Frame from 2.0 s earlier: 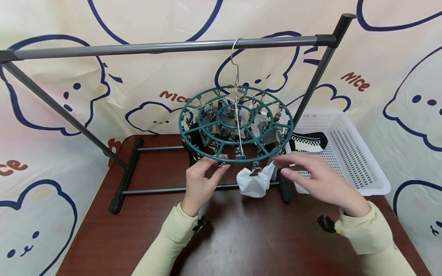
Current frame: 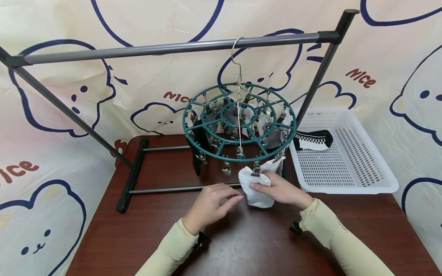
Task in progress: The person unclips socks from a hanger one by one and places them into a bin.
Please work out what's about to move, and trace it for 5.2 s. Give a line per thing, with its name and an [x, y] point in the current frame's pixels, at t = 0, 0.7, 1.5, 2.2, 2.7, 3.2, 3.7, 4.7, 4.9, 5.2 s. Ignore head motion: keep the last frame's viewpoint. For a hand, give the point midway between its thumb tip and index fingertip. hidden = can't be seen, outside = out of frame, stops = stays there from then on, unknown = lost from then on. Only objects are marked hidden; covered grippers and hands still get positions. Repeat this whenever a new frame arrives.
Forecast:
white sock: [255, 189] [255, 193] [256, 194] [256, 194] [256, 195] [256, 198] [255, 198] [270, 188] [279, 183] [291, 173]
left hand: [238, 195] [247, 171] [254, 169] [253, 169] [251, 168] [249, 167] [244, 162] [238, 160] stops
right hand: [246, 184] [242, 187] [241, 181] [240, 182] [240, 186] [243, 198] [247, 198] [259, 190] [267, 185] [279, 175]

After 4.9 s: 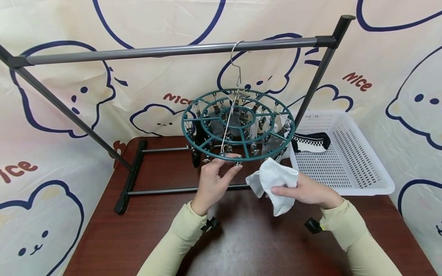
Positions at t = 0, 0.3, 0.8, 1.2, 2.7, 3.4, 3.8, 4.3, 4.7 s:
white sock: [278, 184] [290, 174] [311, 158] [334, 141] [339, 140] [318, 141] [311, 152] [316, 164] [317, 166]
left hand: [237, 162] [235, 161] [232, 161] [231, 162] [229, 162] stops
right hand: [266, 186] [278, 176] [297, 155] [321, 136] [334, 132] [313, 142] [303, 151] [300, 155] [295, 156]

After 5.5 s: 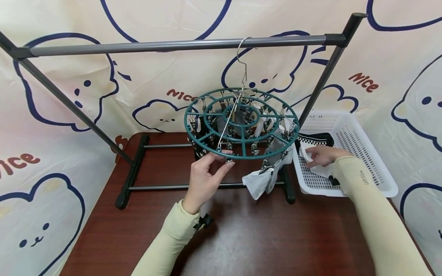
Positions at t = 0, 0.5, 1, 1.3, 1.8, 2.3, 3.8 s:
white sock: [258, 182] [258, 182] [258, 182] [258, 182] [258, 182] [258, 182] [240, 186]
left hand: [228, 159] [228, 159] [227, 160] [227, 159] [225, 159] [222, 156] [217, 154]
right hand: [301, 159] [304, 162] [302, 163] [302, 162] [307, 147] [296, 155] [236, 183]

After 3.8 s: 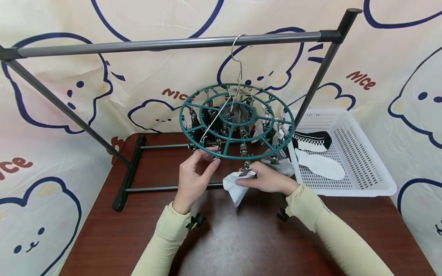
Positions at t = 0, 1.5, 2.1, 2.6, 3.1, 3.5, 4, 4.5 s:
white sock: [236, 187] [240, 194] [241, 196] [241, 197] [241, 197] [242, 197] [245, 198] [247, 199]
left hand: [214, 154] [238, 165] [240, 169] [240, 169] [240, 169] [240, 170] [240, 169] [237, 167]
right hand: [234, 183] [227, 186] [227, 185] [226, 185] [226, 184] [226, 186] [229, 191] [237, 203]

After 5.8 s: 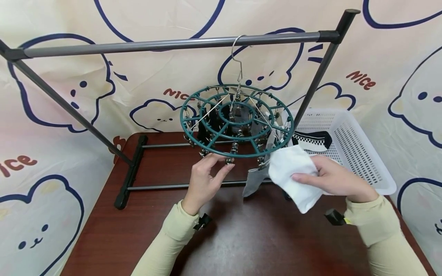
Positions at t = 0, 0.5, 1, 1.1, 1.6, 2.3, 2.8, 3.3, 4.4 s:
white sock: [295, 176] [329, 148] [337, 146] [338, 148] [333, 156] [319, 165] [320, 165] [319, 165] [321, 158]
left hand: [228, 163] [227, 163] [227, 162] [226, 162] [227, 162] [228, 161] [228, 161] [227, 161] [215, 157]
right hand: [288, 176] [322, 143] [332, 138] [333, 138] [325, 143] [303, 161] [304, 163] [304, 164] [283, 172]

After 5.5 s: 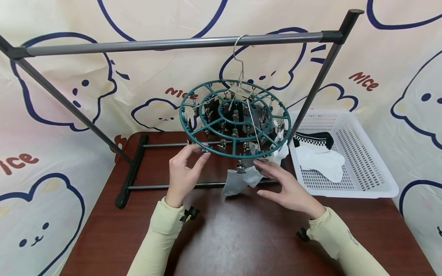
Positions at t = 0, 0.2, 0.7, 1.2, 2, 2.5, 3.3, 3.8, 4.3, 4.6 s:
gray sock: [240, 181] [240, 181] [234, 185] [236, 191] [238, 192] [238, 192] [238, 193] [238, 193] [240, 193] [241, 195]
left hand: [204, 150] [202, 150] [201, 151] [202, 152] [221, 169] [232, 167] stops
right hand: [252, 177] [244, 178] [232, 188] [230, 185] [230, 184] [229, 184] [229, 180] [229, 183] [231, 185] [232, 190]

